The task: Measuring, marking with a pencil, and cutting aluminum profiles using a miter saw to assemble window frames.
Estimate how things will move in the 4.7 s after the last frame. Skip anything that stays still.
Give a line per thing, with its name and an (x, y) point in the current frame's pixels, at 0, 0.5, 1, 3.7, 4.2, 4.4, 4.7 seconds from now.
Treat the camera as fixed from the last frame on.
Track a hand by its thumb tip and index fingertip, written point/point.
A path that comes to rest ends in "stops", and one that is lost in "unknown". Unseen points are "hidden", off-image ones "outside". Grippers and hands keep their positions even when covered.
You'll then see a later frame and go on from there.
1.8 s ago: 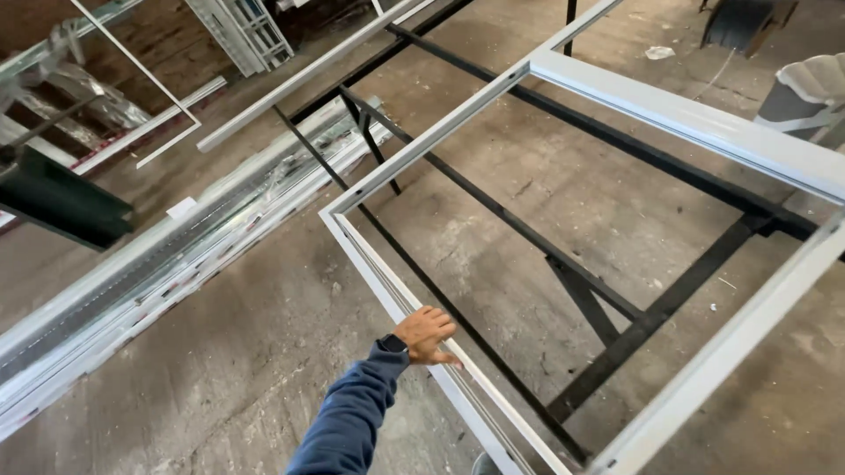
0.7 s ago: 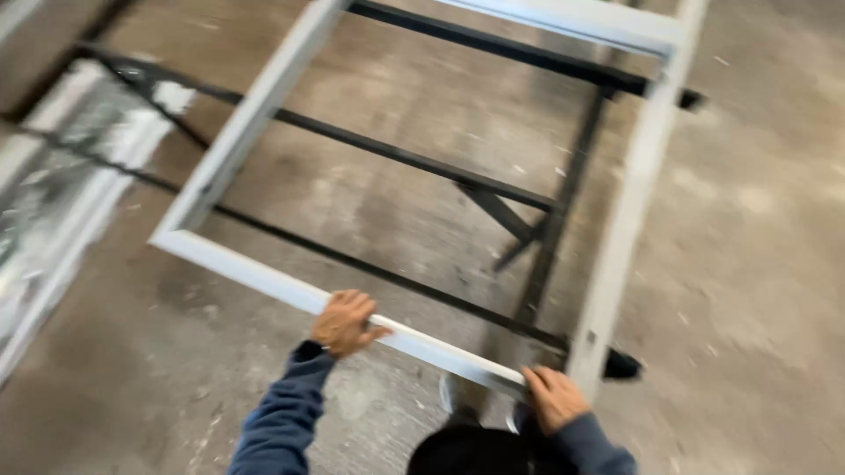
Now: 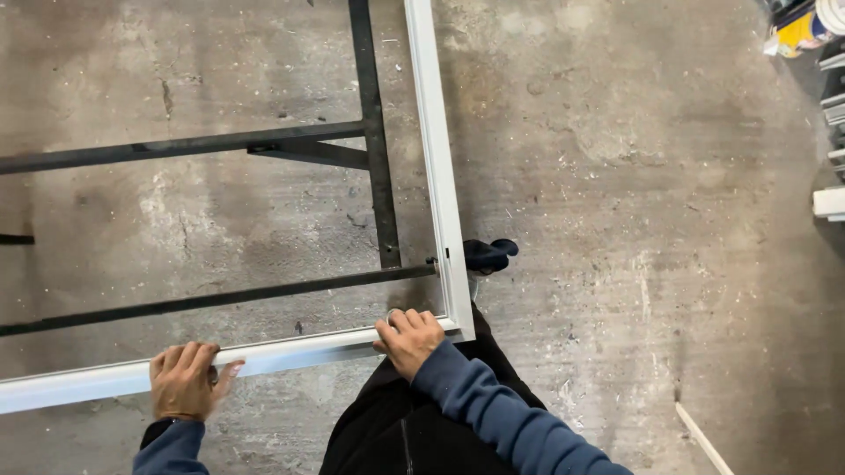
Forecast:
white aluminum glazing bead strip: (224, 355) (236, 351) (260, 358) hidden outside hidden hidden
left hand: (240, 362)/(215, 353) (241, 365)/(217, 353) (245, 380)/(222, 364) unknown

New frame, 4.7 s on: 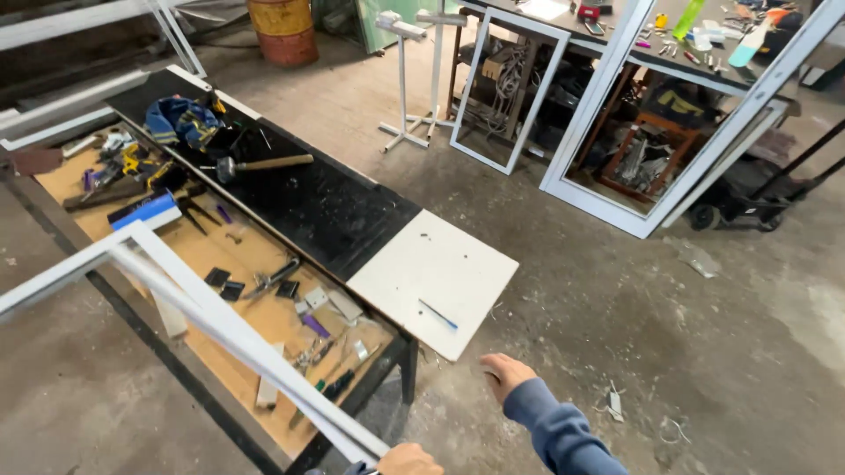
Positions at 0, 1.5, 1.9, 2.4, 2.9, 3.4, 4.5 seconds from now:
white aluminum glazing bead strip: hidden (568, 422) (552, 417) (545, 421) (542, 426) (535, 428) (540, 404)
small thin metal file: (438, 314) outside outside (556, 458) (560, 446) (564, 474) (545, 474)
right hand: (483, 374)/(480, 362) outside outside outside outside outside outside

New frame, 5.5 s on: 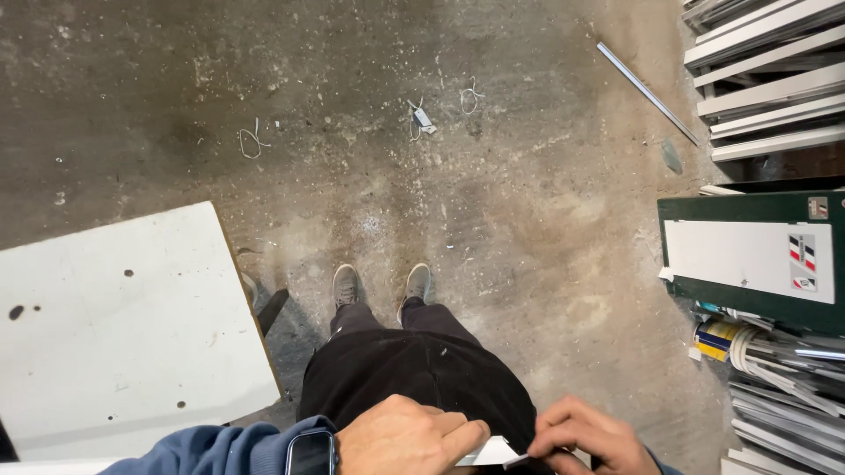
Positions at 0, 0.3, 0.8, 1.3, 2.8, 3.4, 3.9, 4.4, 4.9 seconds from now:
white aluminum glazing bead strip: (486, 453) (483, 450) (482, 449) (484, 446) (143, 469) hidden (125, 285) (286, 323) (489, 448)
small thin metal file: (518, 459) (521, 452) (521, 458) hidden hidden hidden hidden hidden (505, 443)
left hand: (466, 471)/(466, 438) (467, 472)/(453, 440) (469, 466)/(450, 436) (470, 467)/(451, 436) (429, 409)/(422, 397) unknown
right hand: (540, 447)/(536, 442) (539, 445)/(532, 439) (552, 450)/(542, 443) (547, 460)/(535, 449) (481, 355)/(471, 348) (433, 273)/(434, 234) (425, 199)/(408, 166) (469, 308)/(437, 291) (520, 467)/(506, 437)

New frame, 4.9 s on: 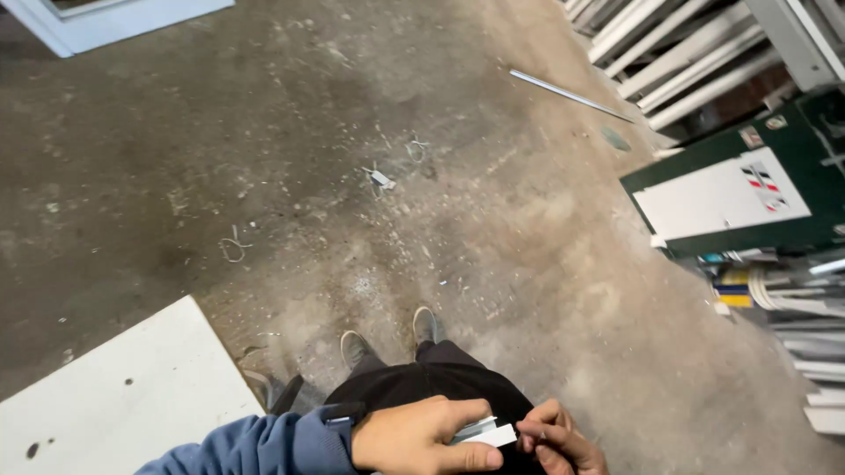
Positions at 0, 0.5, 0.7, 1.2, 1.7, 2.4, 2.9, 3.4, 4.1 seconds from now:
white aluminum glazing bead strip: (486, 433) (490, 427) (485, 425) (478, 430) (477, 438) (465, 425) (492, 433) (486, 426) (488, 422)
small thin metal file: (519, 433) (515, 427) (504, 424) (503, 430) (489, 396) (553, 416) (520, 443) (521, 426) (504, 423)
left hand: (492, 465)/(484, 445) (496, 460)/(481, 440) (491, 457)/(474, 435) (482, 458)/(466, 439) (480, 467)/(466, 442) (472, 456)/(475, 427) (486, 462)/(491, 412) (481, 452)/(486, 403) (478, 449)/(483, 400)
right hand: (538, 449)/(519, 428) (523, 438)/(526, 432) (520, 435)/(524, 430) (525, 438)/(524, 428) (513, 412)/(514, 404) (531, 430)/(532, 409) (522, 449)/(527, 440) (524, 433)/(525, 429) (518, 423)/(522, 418)

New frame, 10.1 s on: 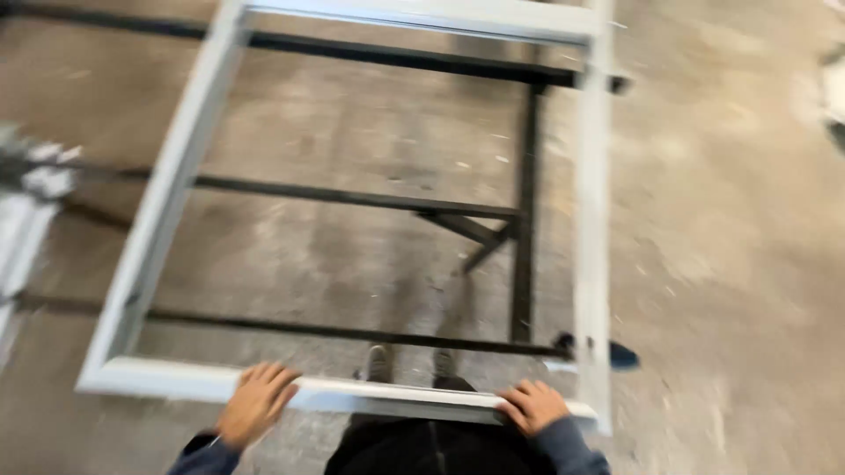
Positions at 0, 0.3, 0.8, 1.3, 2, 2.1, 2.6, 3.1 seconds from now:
white aluminum glazing bead strip: (350, 388) (465, 403) (511, 407) (511, 415) (385, 419) (386, 417) (409, 388) (353, 374)
right hand: (507, 404)/(506, 394) (530, 421)/(536, 413) (552, 417)/(565, 411) (567, 421)/(576, 406) (578, 468)/(562, 440) (581, 465)/(566, 438) (390, 398)/(390, 383) (358, 382)/(368, 365)

